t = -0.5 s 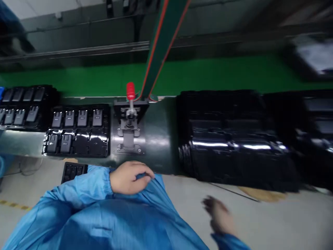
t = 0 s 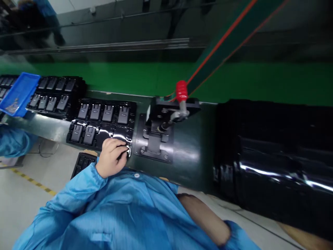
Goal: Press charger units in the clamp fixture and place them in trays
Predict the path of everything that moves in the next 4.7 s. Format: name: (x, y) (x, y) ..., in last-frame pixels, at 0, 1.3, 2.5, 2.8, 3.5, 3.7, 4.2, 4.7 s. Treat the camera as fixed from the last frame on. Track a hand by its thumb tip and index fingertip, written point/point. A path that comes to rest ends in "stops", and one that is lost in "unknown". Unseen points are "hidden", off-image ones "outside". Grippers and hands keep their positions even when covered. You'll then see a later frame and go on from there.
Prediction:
dark grey charger unit: (89, 135) (89, 135) (87, 132) (94, 135) (146, 150) (150, 151) stops
left hand: (124, 153)/(128, 149) (71, 132)/(73, 129) (86, 131)/(84, 134) (94, 131)/(92, 134) (148, 146)/(141, 149) (153, 147)/(144, 150) stops
right hand: (176, 205)/(172, 208) (122, 145)/(128, 134) (144, 165)/(143, 169) (144, 166)/(141, 169) (146, 170)/(148, 158) (150, 167)/(153, 158) stops

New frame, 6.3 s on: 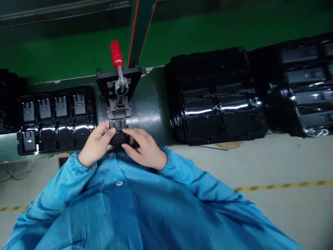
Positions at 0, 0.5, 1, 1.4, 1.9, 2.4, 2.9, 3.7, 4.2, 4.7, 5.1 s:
dark grey charger unit: (118, 131) (121, 136) (121, 146) (122, 136) (122, 126) (122, 121) stops
left hand: (115, 128)/(113, 133) (121, 134)/(118, 133) (118, 142)/(117, 144) (119, 136)/(118, 136) (120, 129)/(120, 125) (119, 124)/(119, 121) (118, 126)/(116, 115) (121, 130)/(117, 114) (120, 133)/(119, 118) (118, 143)/(118, 129) (118, 146)/(120, 135)
right hand: (123, 144)/(120, 131) (127, 138)/(127, 124) (123, 162)/(121, 144) (126, 150)/(122, 137) (126, 140)/(122, 128) (127, 132)/(121, 123) (127, 130)/(123, 120) (128, 130)/(123, 119) (130, 132)/(127, 122) (144, 138)/(138, 134) (232, 176)/(230, 181)

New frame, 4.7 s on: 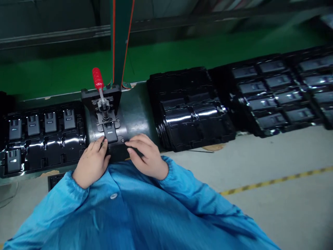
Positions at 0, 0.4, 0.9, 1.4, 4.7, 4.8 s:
red-handled clamp lever: (97, 78) (97, 78) (97, 78) (97, 78) (105, 137) (96, 126)
right hand: (130, 149)/(125, 145) (191, 178)/(185, 183) unknown

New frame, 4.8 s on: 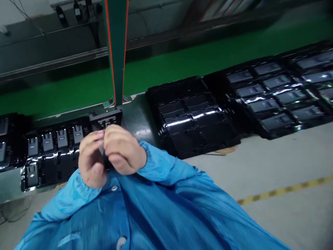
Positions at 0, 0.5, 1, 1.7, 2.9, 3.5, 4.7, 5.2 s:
dark grey charger unit: hidden (116, 146) (113, 149) (120, 168) (200, 79) (190, 83) (185, 92) (185, 92)
dark grey charger unit: (32, 175) (32, 175) (32, 175) (32, 175) hidden hidden (33, 176) (38, 170)
red-handled clamp lever: (104, 147) (100, 106) stops
left hand: (100, 163)/(102, 142) (113, 149)/(110, 144) (111, 148)/(108, 142) (116, 167)/(111, 159) (145, 173)/(144, 170) (136, 167)/(135, 164) (46, 179)/(45, 179) (42, 173)/(32, 171)
right hand: (105, 162)/(102, 157) (119, 116)/(117, 109) (129, 154)/(128, 156) (120, 161)/(121, 157) (209, 74)/(215, 74) (201, 79)/(205, 78) (114, 178)/(120, 181) (115, 175)/(121, 179)

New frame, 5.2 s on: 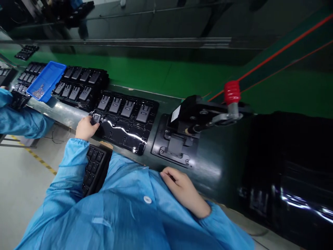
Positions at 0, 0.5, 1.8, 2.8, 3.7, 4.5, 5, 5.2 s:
dark grey charger unit: (95, 119) hidden (159, 155) (205, 195) (184, 188) (182, 178) (183, 179) (185, 183)
right hand: (160, 171)/(162, 180) (163, 172)/(165, 180) (170, 178)/(170, 184) (195, 187)/(197, 174) (185, 186)/(181, 177) (189, 174)/(183, 173) (190, 171)/(185, 173) (190, 173)/(186, 175)

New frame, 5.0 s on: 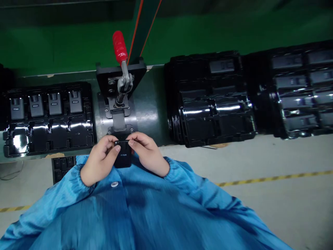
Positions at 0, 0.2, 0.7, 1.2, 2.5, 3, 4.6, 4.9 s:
dark grey charger unit: (122, 153) (124, 156) (124, 148) (122, 128) (120, 120) (119, 123) hidden hidden
red-handled clamp lever: (120, 47) (120, 47) (120, 47) (120, 47) (120, 47) (116, 36) hidden hidden
left hand: (119, 146)/(119, 142) (117, 145)/(119, 145) (118, 143)/(118, 137) (120, 141)/(118, 121) (119, 132)/(117, 117) (83, 166)/(84, 160) unknown
right hand: (128, 141)/(127, 143) (128, 143)/(127, 146) (130, 137)/(129, 139) (126, 116)/(128, 119) (131, 124)/(129, 114) (102, 40)/(106, 28) unknown

